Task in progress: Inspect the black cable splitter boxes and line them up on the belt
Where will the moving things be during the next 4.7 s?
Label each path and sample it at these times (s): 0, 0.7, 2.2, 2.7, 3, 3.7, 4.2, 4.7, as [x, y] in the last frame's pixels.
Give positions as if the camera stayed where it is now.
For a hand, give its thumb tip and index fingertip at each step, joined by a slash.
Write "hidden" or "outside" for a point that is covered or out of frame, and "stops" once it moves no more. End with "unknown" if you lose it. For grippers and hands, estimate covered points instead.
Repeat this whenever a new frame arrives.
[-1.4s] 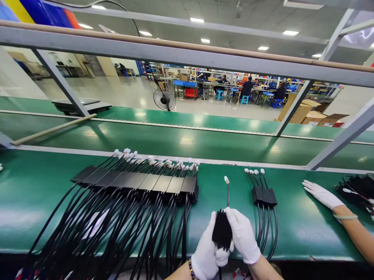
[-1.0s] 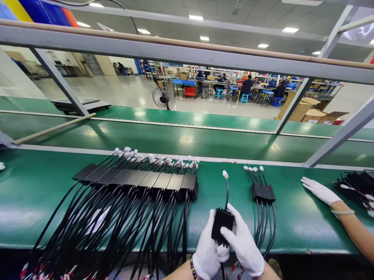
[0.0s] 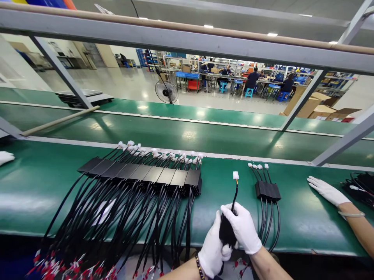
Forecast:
black cable splitter box: [227, 228] [229, 224] [233, 216] [240, 210] [242, 210] [235, 203] [234, 206] [233, 207]
left hand: [220, 210]/[234, 235] [219, 208]/[234, 231] [220, 206]/[242, 217] [237, 218]/[238, 206] [239, 221]/[236, 208] [238, 225]/[231, 203] [233, 225]/[228, 202] [233, 225]/[227, 202]
right hand: [223, 207]/[224, 212] [234, 198]/[225, 207] [235, 202]/[228, 199] [250, 196]/[235, 194] [250, 195]/[240, 189] [241, 201]/[234, 193] [242, 199]/[235, 190] [231, 225]/[235, 191]

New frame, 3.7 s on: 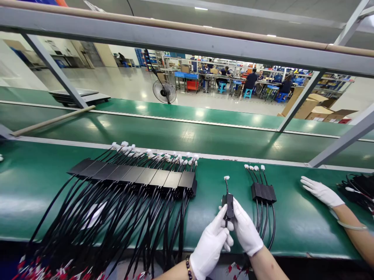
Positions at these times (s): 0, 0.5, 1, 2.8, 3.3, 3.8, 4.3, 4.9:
black cable splitter box: [228, 207] [227, 209] [225, 211] hidden hidden [200, 186] stops
black cable splitter box: [255, 192] [255, 192] [255, 192] [255, 192] [255, 192] [255, 192] [255, 192] [245, 196]
right hand: [235, 204]/[228, 195] [236, 203]/[229, 192] [224, 229]/[229, 194] unknown

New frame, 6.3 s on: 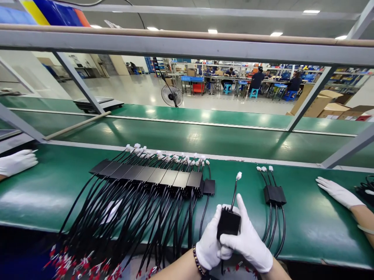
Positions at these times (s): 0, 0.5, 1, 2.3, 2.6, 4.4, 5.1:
black cable splitter box: [228, 225] [228, 228] [232, 225] [244, 210] [223, 187] [209, 187] [209, 187]
black cable splitter box: [268, 194] [268, 194] [268, 194] [268, 194] [268, 194] [270, 197] [239, 228]
left hand: [222, 205]/[238, 228] [221, 206]/[237, 232] [228, 210]/[238, 222] [235, 224]/[235, 221] [223, 222]/[223, 228] [237, 238]/[237, 234] [225, 204]/[248, 211]
right hand: [225, 237]/[239, 196] [236, 212]/[225, 207] [241, 204]/[231, 202] [248, 189]/[242, 190] [218, 171]/[222, 178] [268, 207]/[262, 186] [263, 202]/[252, 198]

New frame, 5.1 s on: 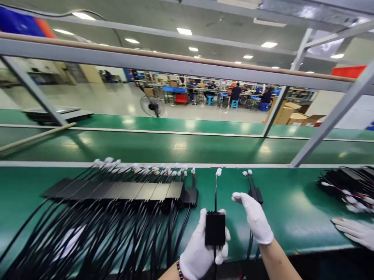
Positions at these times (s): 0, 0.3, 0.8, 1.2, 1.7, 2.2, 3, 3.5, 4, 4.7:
black cable splitter box: [215, 229] [211, 230] [207, 229] [205, 231] [205, 228] [208, 231] [220, 226] [224, 221] [240, 197] [252, 195]
left hand: [204, 210]/[226, 214] [205, 213]/[224, 229] [202, 217]/[218, 241] [202, 216]/[211, 241] [202, 216]/[213, 237] [203, 214]/[220, 234] [224, 234]/[225, 225] [229, 242]/[224, 237] [220, 247]/[221, 250] [213, 267]/[215, 265]
right hand: [237, 202]/[228, 200] [209, 245]/[211, 211] [200, 235]/[207, 219] [202, 242]/[208, 220] [203, 227]/[208, 216] [221, 197]/[213, 217] [225, 201]/[220, 203] [233, 197]/[227, 197] [253, 180]/[250, 182] [266, 177]/[264, 178]

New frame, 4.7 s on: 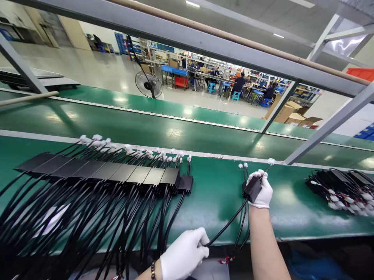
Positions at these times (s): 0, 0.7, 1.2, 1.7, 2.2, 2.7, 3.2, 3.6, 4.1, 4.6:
black cable splitter box: [253, 188] [228, 219] [239, 201] [208, 196] [205, 189] [205, 199] [204, 200] [205, 202] [218, 218] [209, 236]
left hand: [204, 251]/[206, 250] [221, 225]/[224, 242] [225, 234]/[224, 250] [207, 188]/[210, 187] [206, 182]/[205, 182] [210, 193]/[203, 192] [207, 193]/[201, 193] [208, 195]/[202, 194] [212, 213]/[212, 228] [218, 233]/[229, 233]
right hand: [266, 172]/[263, 173] [241, 191]/[238, 193] [247, 176]/[246, 178] [220, 188]/[215, 182] [210, 231]/[204, 223] [216, 224]/[213, 225] [215, 230]/[212, 232] [218, 234]/[212, 233] [243, 226]/[239, 231] [233, 225]/[231, 234]

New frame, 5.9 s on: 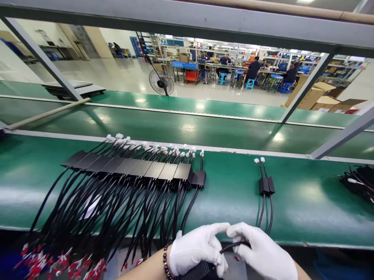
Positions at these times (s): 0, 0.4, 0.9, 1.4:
black cable splitter box: [198, 271] [200, 262] [201, 265] [199, 276]
left hand: [223, 269]/[236, 235] [220, 248]/[232, 237] [226, 248]/[226, 247] [227, 257]/[229, 262]
right hand: [242, 249]/[227, 241] [239, 246]/[227, 240] [242, 235]/[231, 234] [232, 254]/[235, 259]

